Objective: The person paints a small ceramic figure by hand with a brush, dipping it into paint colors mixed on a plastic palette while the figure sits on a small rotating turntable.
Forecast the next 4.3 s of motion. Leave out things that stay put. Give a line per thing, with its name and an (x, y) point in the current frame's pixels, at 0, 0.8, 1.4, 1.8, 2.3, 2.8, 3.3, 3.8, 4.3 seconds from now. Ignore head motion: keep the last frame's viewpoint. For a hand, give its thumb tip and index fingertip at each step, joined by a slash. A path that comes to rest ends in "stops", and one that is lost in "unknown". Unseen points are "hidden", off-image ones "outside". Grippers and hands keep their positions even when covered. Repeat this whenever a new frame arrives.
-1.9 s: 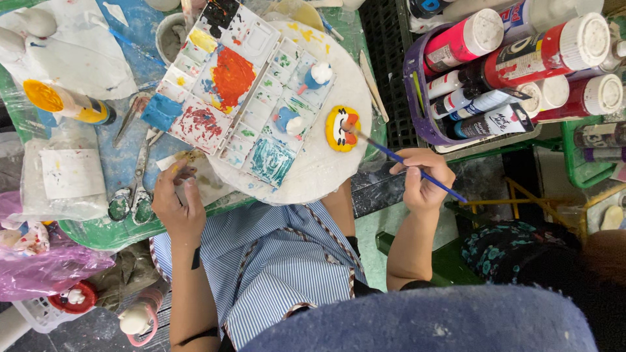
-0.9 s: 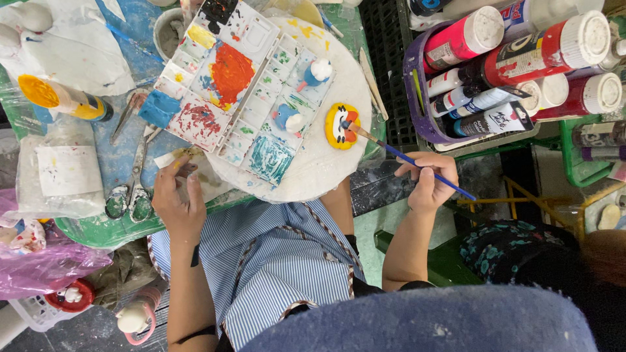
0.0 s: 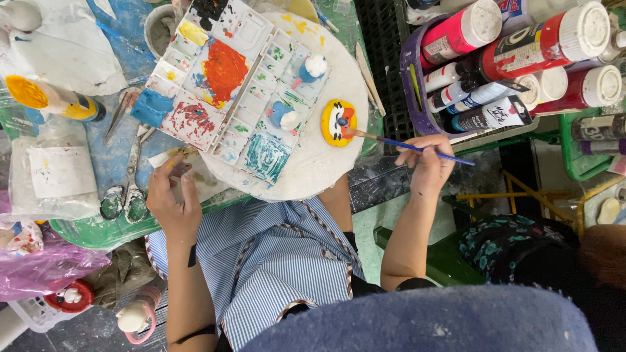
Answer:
blue-handled paintbrush: (408, 147) (407, 150) (397, 168) (401, 144) (309, 112) (378, 100) (403, 126) (416, 124) (404, 130)
right hand: (428, 145)/(421, 144) (433, 149)/(424, 148) (412, 173)/(409, 167) (419, 150)/(416, 146) (303, 109)/(306, 105) (404, 98)/(395, 99) (428, 123)/(416, 126) (439, 119)/(426, 123) (432, 126)/(420, 129)

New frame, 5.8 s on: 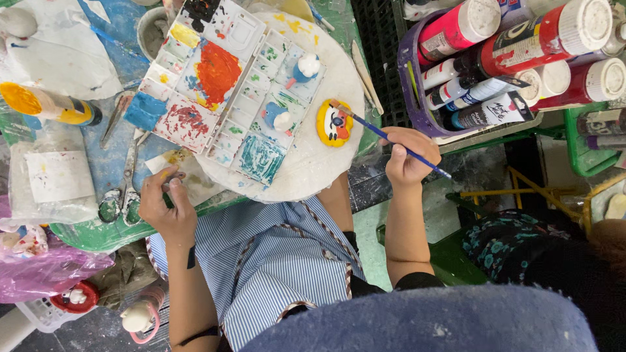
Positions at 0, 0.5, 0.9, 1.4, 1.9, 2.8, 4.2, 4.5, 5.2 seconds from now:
blue-handled paintbrush: (389, 139) (400, 147) (402, 136) (400, 123) (403, 136) (420, 140) (417, 167) (413, 156) (431, 158)
right hand: (396, 143)/(394, 136) (405, 146)/(398, 137) (419, 139)/(408, 132) (410, 120)/(399, 116) (422, 138)/(410, 132) (445, 143)/(431, 139) (435, 172)/(427, 165) (432, 161)/(425, 155) (451, 150)/(443, 154)

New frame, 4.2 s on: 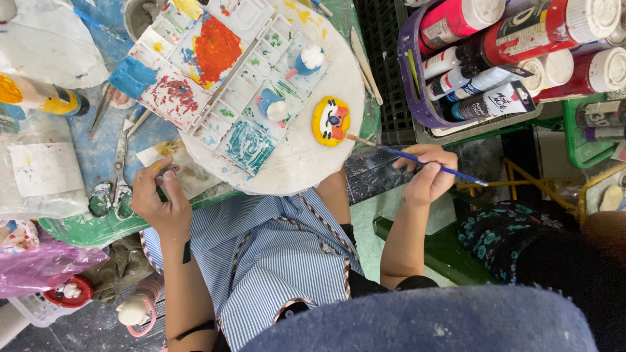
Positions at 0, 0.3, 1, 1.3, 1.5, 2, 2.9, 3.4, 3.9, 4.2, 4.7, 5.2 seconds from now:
blue-handled paintbrush: (417, 159) (412, 148) (430, 150) (425, 145) (418, 135) (415, 106) (420, 70) (296, 78) (387, 61) (418, 53) (390, 20) (413, 23)
white plastic paint palette: (220, 73) (220, 73) (220, 73) (220, 73) (220, 73) (222, 79) (221, 88) stops
yellow ceramic animal-face figure: (331, 121) (331, 121) (331, 121) (331, 121) (331, 121) (334, 114) (332, 102) stops
left hand: (166, 171)/(167, 160) (167, 171)/(167, 159) (174, 168)/(173, 158) (198, 175)/(188, 155) (206, 177)/(195, 154) (209, 184)/(203, 162) (212, 186)/(203, 163) stops
right hand: (435, 165)/(426, 158) (432, 154)/(424, 148) (451, 143)/(443, 146) (434, 140)/(432, 138) (423, 133)/(423, 128) (432, 93)/(430, 96) (411, 60)/(409, 63) (277, 83)/(285, 77) (398, 48)/(392, 51) (405, 50)/(394, 67) (387, 4)/(379, 27) (406, 14)/(395, 32)

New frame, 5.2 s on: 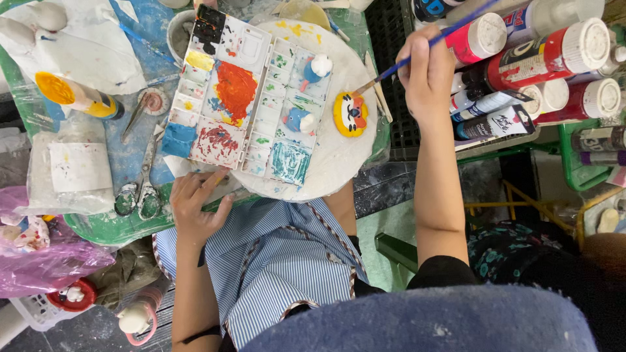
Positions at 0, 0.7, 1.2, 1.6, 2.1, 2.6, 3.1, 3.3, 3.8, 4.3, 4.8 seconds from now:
blue-handled paintbrush: (424, 47) (408, 163) (406, 163) (394, 175) (408, 180) (413, 147) (428, 143) (438, 136) (316, 98) (436, 114) (395, 85)
right hand: (419, 39)/(407, 54) (401, 154)/(396, 148) (403, 159)/(394, 150) (389, 173)/(384, 162) (406, 175)/(398, 167) (418, 140)/(411, 141) (436, 136)/(427, 138) (446, 127)/(436, 129) (297, 102)/(300, 97) (440, 102)/(430, 109) (381, 79)/(382, 86)

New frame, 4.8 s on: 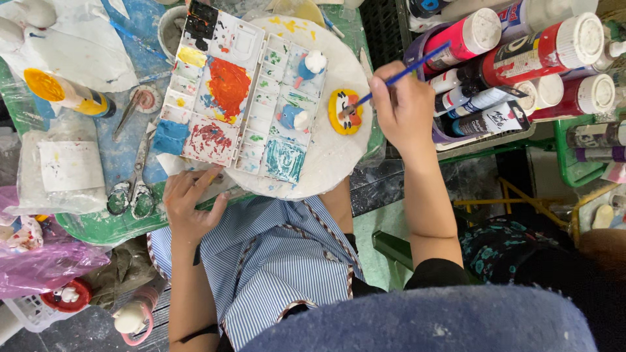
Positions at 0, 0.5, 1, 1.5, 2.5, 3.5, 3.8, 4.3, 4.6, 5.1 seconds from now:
blue-handled paintbrush: (393, 80) (398, 56) (399, 47) (400, 62) (368, 216) (396, 185) (401, 185) (410, 176) (410, 169) (397, 176)
white plastic paint palette: (240, 98) (241, 97) (241, 97) (242, 99) (250, 79) (239, 90) (239, 90) (241, 85) (247, 76) (252, 69)
yellow ceramic animal-face figure: (345, 111) (346, 111) (346, 111) (346, 115) (342, 138) (342, 131) (342, 131) (341, 134) (336, 143) (327, 153)
left hand: (226, 193)/(217, 168) (227, 193)/(219, 169) (227, 194)/(218, 169) (225, 193)/(215, 167) (255, 199)/(250, 187) (268, 212)/(265, 200) (263, 210)/(262, 199) (262, 209)/(258, 197) (251, 201)/(241, 188) (236, 192)/(223, 173)
right hand: (378, 75)/(380, 82) (379, 53)/(381, 65) (377, 43)/(380, 55) (388, 56)/(388, 66) (352, 218)/(360, 204) (398, 183)/(403, 184) (401, 179)/(405, 180) (414, 170)/(416, 173) (415, 164)/(412, 166) (399, 171)/(400, 170)

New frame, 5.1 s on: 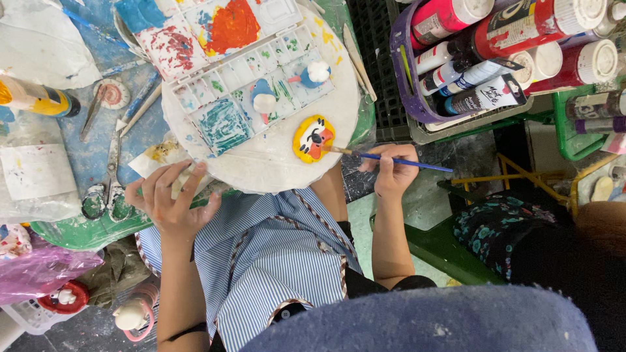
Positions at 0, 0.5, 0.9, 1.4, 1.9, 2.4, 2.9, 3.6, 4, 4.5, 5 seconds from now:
blue-handled paintbrush: (387, 158) (391, 157) (390, 153) (386, 150) (390, 148) (385, 153) (385, 155) (389, 162) (384, 169) (376, 184) (375, 173)
white plastic paint palette: (223, 53) (242, 46) stops
yellow ceramic animal-face figure: (313, 139) (302, 147) (302, 147) (301, 147) (300, 148) (299, 149) stops
left hand: (219, 186)/(203, 168) (203, 176)/(190, 158) (203, 177)/(189, 156) (199, 178)/(189, 157) (199, 178)/(188, 158) (200, 177)/(185, 155) (199, 177)/(183, 155) (206, 181)/(175, 152) (207, 183)/(176, 154) stops
right hand: (389, 154)/(391, 152) (392, 151)/(392, 152) (386, 147)/(390, 149) (384, 144)/(387, 146) (385, 140)/(390, 142) (383, 145)/(383, 147) (387, 150)/(384, 149) (388, 162)/(381, 154) (382, 172)/(372, 159) (369, 181)/(360, 169) (379, 170)/(365, 166)

